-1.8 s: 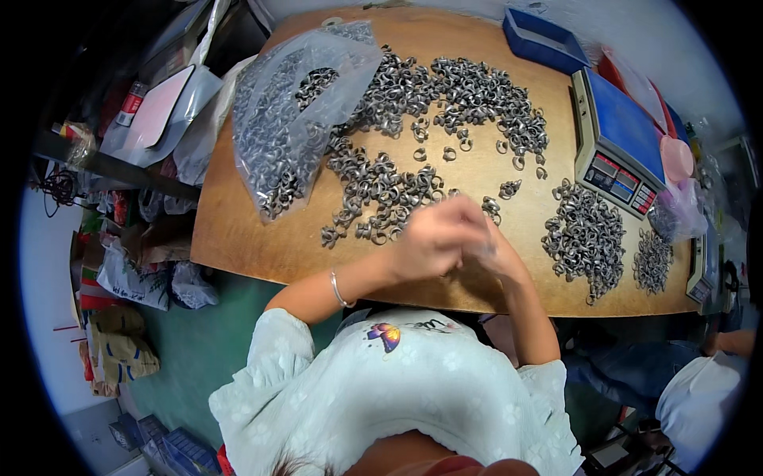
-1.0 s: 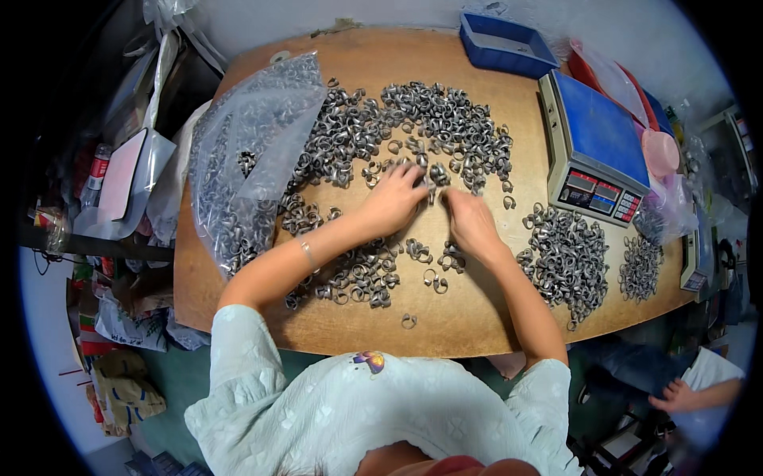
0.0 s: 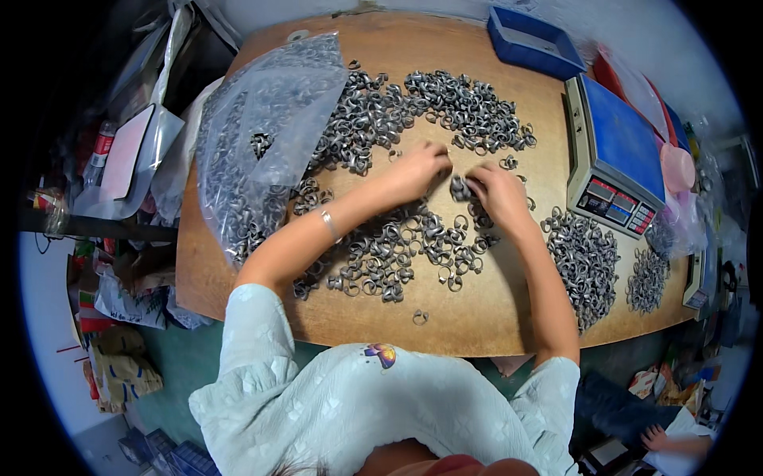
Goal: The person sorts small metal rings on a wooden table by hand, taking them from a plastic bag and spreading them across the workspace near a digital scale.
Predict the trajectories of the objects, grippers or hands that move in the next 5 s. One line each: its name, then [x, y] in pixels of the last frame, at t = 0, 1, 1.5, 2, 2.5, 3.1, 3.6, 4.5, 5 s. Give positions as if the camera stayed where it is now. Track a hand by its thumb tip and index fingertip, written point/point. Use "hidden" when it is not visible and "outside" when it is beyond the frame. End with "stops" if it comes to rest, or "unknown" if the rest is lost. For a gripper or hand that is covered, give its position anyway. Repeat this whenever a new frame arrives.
pile of small metal rings: [387, 250] [394, 247] [378, 247] [373, 242] [374, 260] [370, 267] [363, 272] [364, 250] [367, 248]
left hand: [437, 177]/[447, 169] [393, 266]/[409, 241] [372, 285]/[372, 258] [364, 289]/[370, 269] [353, 300]/[361, 289] [319, 286]/[318, 271] [332, 310]/[331, 280] [280, 269]/[276, 248] [300, 268]/[306, 243]
right hand: [469, 182]/[469, 175] [476, 222]/[477, 214] [452, 252]/[459, 244] [426, 262]/[429, 254] [394, 269]/[391, 258] [356, 246]/[361, 239] [374, 284]/[368, 277] [354, 291]/[350, 279] [365, 262]/[344, 254]

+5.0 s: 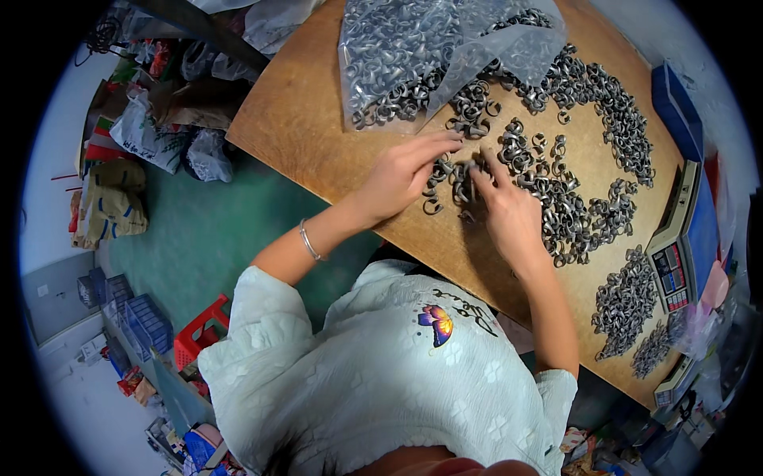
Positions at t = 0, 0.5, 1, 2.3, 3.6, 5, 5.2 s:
pile of small metal rings: [495, 178] [497, 180] [496, 186] [516, 188] [530, 185] [534, 198] [534, 198]
left hand: [431, 158]/[459, 138] [447, 177]/[471, 166] [442, 168]/[465, 148] [470, 137]/[485, 123] [519, 132]/[537, 111] [566, 153]/[573, 147] [595, 129]/[609, 112]
right hand: [495, 191]/[478, 171] [501, 134]/[490, 120] [525, 178]/[499, 148] [566, 158]/[559, 135] [564, 139]/[558, 124] [595, 143]/[603, 138] [620, 149]/[619, 133]

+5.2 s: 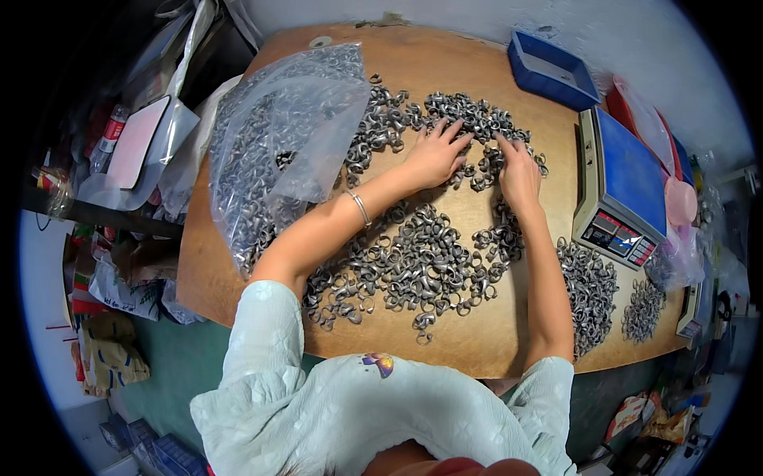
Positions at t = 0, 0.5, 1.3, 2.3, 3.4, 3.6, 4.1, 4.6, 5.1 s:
small bunch of metal rings: hidden hidden [389, 158] [393, 195] [416, 217] [417, 215] [424, 218] [425, 224] [421, 228]
left hand: [459, 159]/[466, 133] [414, 216]/[424, 202] [387, 148]/[395, 143] [391, 181]/[419, 163] [417, 229]/[424, 203] [413, 227]/[420, 200] [404, 221]/[414, 196] [407, 227]/[412, 200] [418, 242]/[417, 223]
right hand: [493, 162]/[485, 146] [490, 203]/[471, 193] [494, 221]/[475, 217] [420, 184]/[408, 179] [439, 203]/[431, 213] [440, 203]/[432, 217] [447, 208]/[438, 211] [439, 217]/[432, 210] [433, 214]/[426, 208]

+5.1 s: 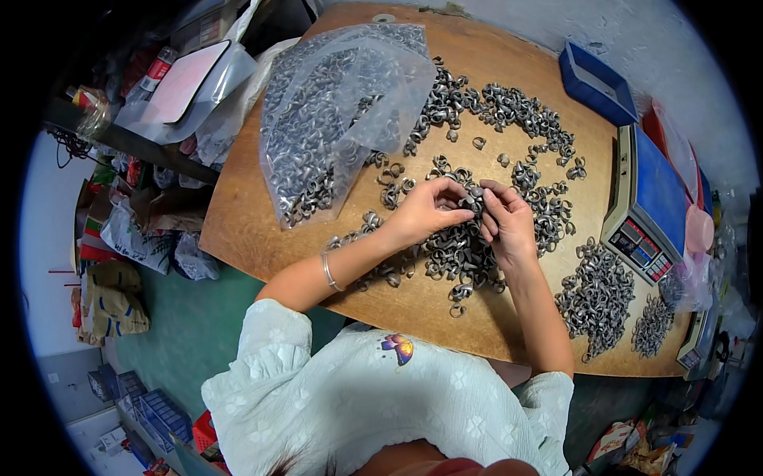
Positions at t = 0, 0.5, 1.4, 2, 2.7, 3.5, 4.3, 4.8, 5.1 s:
pile of small metal rings: [455, 248] [455, 248] [455, 248] [455, 248] [455, 248] [455, 248] [470, 239] stops
left hand: [468, 215]/[468, 197] [462, 202]/[466, 194] [467, 216]/[468, 205] [462, 190]/[465, 190] [516, 218]/[526, 184] [524, 165]/[531, 150] [495, 208]/[509, 194] [543, 164]/[551, 146] [518, 195]/[523, 184]
right hand: [486, 190]/[479, 184] [480, 195]/[475, 198] [482, 203]/[480, 217] [487, 212]/[489, 215] [539, 210]/[523, 220] [548, 203]/[531, 189] [557, 153]/[563, 158] [582, 159]/[576, 167] [543, 182]/[540, 181]

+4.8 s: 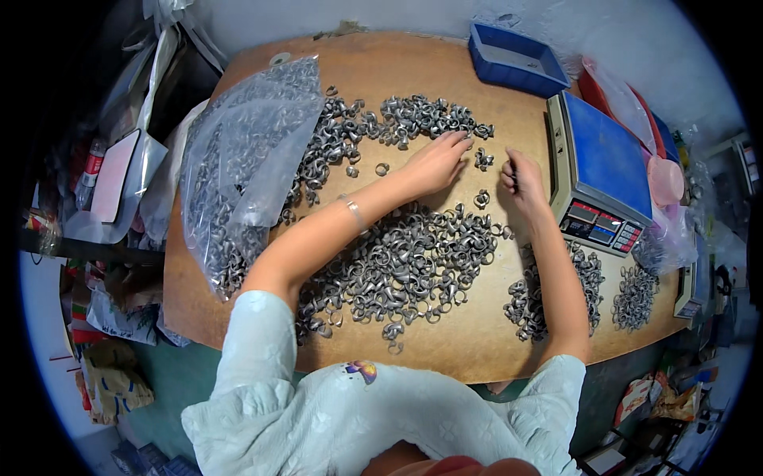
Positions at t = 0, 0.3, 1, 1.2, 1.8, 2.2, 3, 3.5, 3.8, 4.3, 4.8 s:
pile of small metal rings: [403, 268] [403, 268] [403, 268] [403, 268] [403, 268] [403, 268] [402, 262] [402, 263] [398, 263] [393, 257] [386, 259]
small metal ring: hidden hidden [495, 133] [495, 133] [495, 133] [485, 162] hidden hidden hidden hidden hidden
left hand: [464, 169]/[470, 147] [443, 209]/[449, 195] [424, 193]/[431, 189] [416, 185]/[425, 171] [425, 155]/[437, 144] [439, 164]/[443, 149] [420, 246]/[437, 219] [427, 203]/[435, 181] [407, 266]/[421, 227] [390, 317]/[416, 284] [379, 294]/[386, 255]
right hand: [510, 149]/[505, 159] [470, 187]/[468, 186] [477, 185]/[476, 185] [485, 176]/[485, 170] [505, 159]/[504, 148] [490, 165]/[486, 153] [480, 203]/[461, 187] [480, 192]/[463, 178] [494, 238]/[462, 222] [468, 237]/[434, 224] [429, 240]/[395, 229]

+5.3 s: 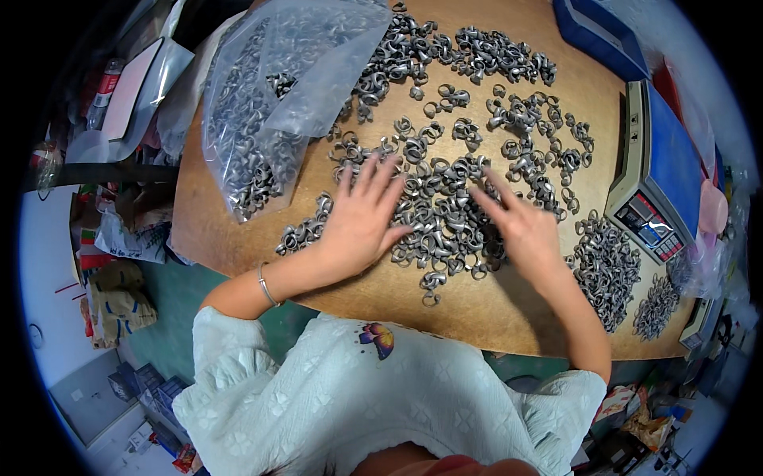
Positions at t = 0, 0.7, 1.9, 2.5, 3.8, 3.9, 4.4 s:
pile of small metal rings: [432, 208] [431, 206] [423, 212] [423, 204] [387, 197] [389, 197] [382, 214]
left hand: [406, 234]/[409, 184] [419, 254]/[436, 218] [404, 208]/[416, 180] [437, 261]/[460, 218] [374, 277]/[386, 242] [363, 272]/[364, 234] [359, 282]/[380, 263]
right hand: [516, 208]/[484, 180] [526, 192]/[506, 168] [485, 116]/[478, 116] [507, 216]/[500, 196] [508, 186]/[484, 151] [477, 212]/[448, 180] [483, 194]/[463, 163]

